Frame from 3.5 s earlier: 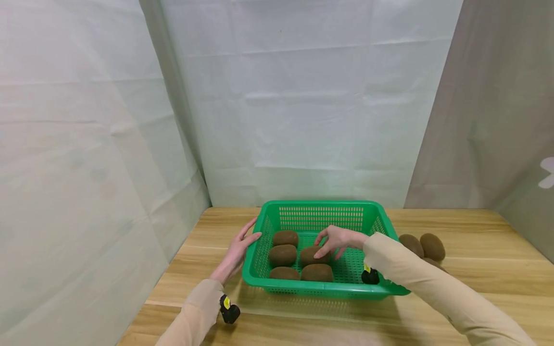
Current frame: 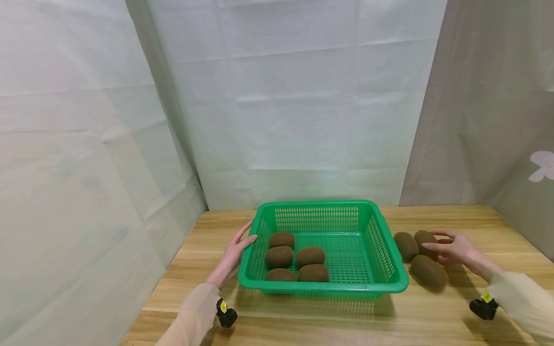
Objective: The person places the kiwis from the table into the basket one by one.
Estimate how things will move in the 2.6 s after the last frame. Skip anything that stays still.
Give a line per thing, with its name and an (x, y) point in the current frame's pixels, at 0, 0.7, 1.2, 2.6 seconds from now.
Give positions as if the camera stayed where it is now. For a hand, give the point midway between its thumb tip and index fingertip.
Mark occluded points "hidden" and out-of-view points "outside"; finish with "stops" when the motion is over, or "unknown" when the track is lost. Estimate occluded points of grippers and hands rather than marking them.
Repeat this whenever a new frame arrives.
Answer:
brown kiwi: (427, 243) (428, 242) (426, 227) hidden
right hand: (421, 240) (421, 238) (421, 224) unknown

